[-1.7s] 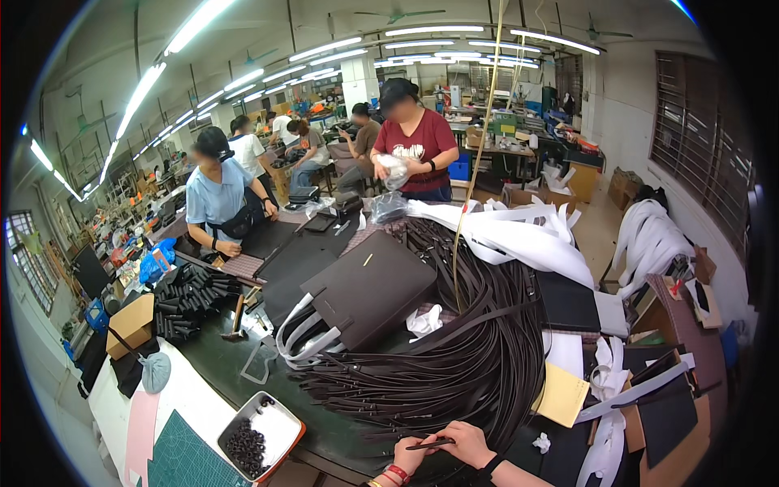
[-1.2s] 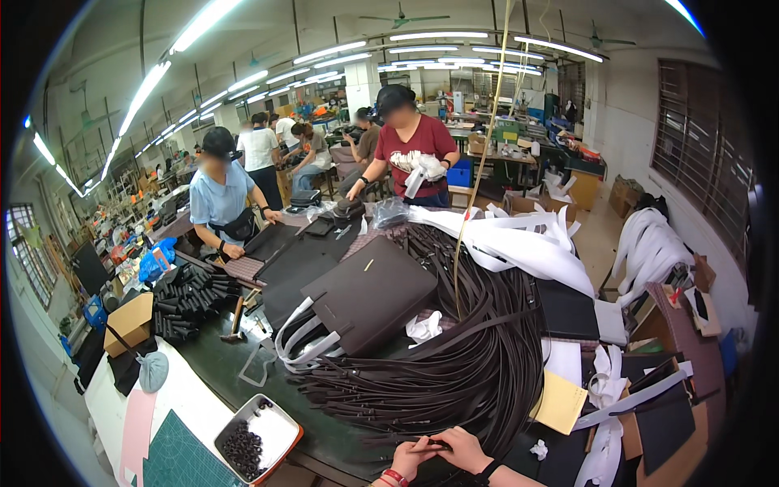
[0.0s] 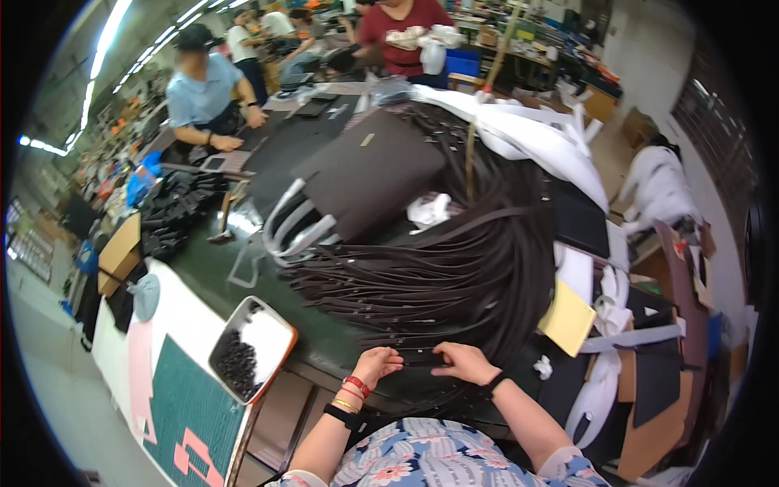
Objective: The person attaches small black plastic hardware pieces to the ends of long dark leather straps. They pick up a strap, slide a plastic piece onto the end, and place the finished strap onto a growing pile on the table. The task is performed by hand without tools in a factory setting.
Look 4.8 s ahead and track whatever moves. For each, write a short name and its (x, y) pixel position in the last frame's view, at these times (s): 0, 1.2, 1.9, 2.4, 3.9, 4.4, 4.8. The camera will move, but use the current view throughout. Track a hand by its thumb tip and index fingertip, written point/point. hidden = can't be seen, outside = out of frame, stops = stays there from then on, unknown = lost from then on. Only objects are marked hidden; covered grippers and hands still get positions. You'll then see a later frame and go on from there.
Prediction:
long dark leather strap: hidden (450, 352) (433, 358) (440, 357) (436, 349) (437, 351) hidden
small black plastic loop: hidden (307, 312) (413, 350) (424, 354) (432, 347) (431, 349) hidden
left hand: (387, 346)/(395, 353) (298, 318)/(302, 307) (406, 347)/(414, 348) (417, 349)/(423, 351) (425, 337)/(431, 351) (420, 338)/(427, 350) (416, 348)/(421, 370)
right hand: (437, 375)/(440, 354) (452, 355)/(450, 351) (445, 365)/(446, 364) (450, 366)/(450, 354) (438, 359)/(440, 346) (447, 358)/(447, 345) (455, 384)/(458, 382)

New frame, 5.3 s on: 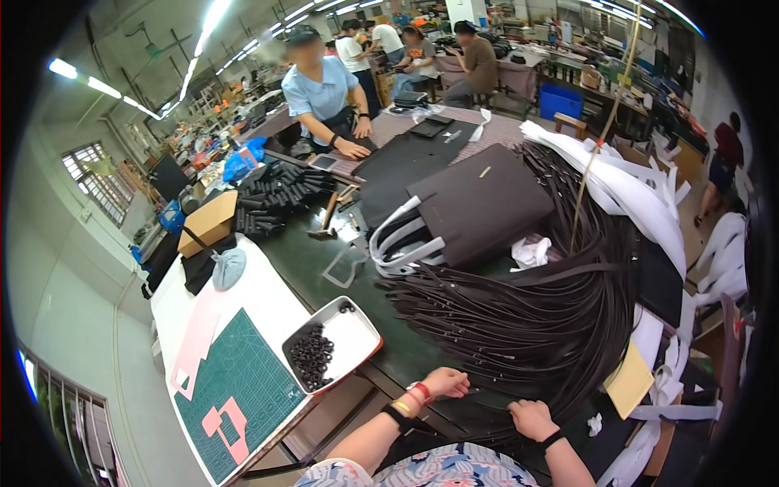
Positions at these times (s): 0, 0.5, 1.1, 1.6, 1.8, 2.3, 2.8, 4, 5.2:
long dark leather strap: hidden hidden hidden hidden hidden hidden hidden (520, 364) (506, 389)
small black plastic loop: hidden hidden (447, 373) (475, 392) (485, 399) (490, 403) hidden hidden hidden
left hand: (463, 370)/(465, 380) (331, 346)/(330, 346) (437, 373)/(446, 366) (469, 395)/(477, 386) (475, 401)/(482, 393) (484, 405)/(492, 397) (491, 400)/(499, 394) (493, 369)/(488, 352) (503, 380)/(506, 385)
right hand: (512, 415)/(512, 411) (512, 409)/(509, 403) (504, 404)/(505, 404) (504, 414)/(513, 417) (501, 415)/(509, 417) (495, 414)/(499, 411) (501, 408)/(505, 403) (521, 378)/(529, 366) (503, 395)/(512, 387)

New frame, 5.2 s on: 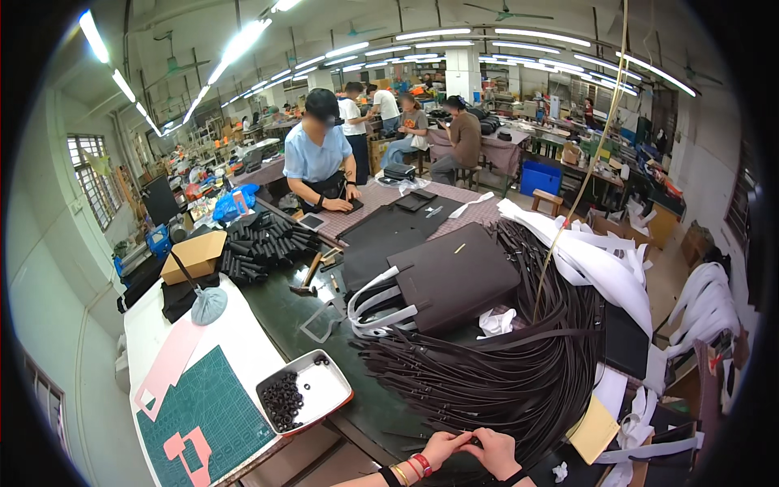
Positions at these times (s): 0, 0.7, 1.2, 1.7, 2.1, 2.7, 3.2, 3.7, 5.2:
long dark leather strap: (470, 441) (472, 439) (468, 440) (476, 443) (439, 421) hidden hidden hidden hidden
long dark leather strap: hidden hidden hidden hidden (471, 474) (469, 447) (450, 442) (458, 437) (457, 444)
small black plastic loop: hidden hidden hidden hidden hidden hidden (359, 388) (444, 430) (452, 438)
left hand: (468, 433)/(471, 438) (469, 431)/(471, 438) (464, 430)/(467, 436) (463, 430)/(469, 435) (433, 392)/(428, 408) (322, 390)/(322, 378) (353, 392)/(352, 384) (436, 431)/(443, 423) (448, 440)/(456, 437)
right hand: (467, 445)/(476, 437) (472, 442)/(479, 440) (467, 447)/(477, 445) (476, 446)/(482, 438) (482, 475)/(480, 471) (476, 458)/(473, 450) (459, 452)/(458, 441) (469, 446)/(468, 442) (465, 451)/(465, 447)

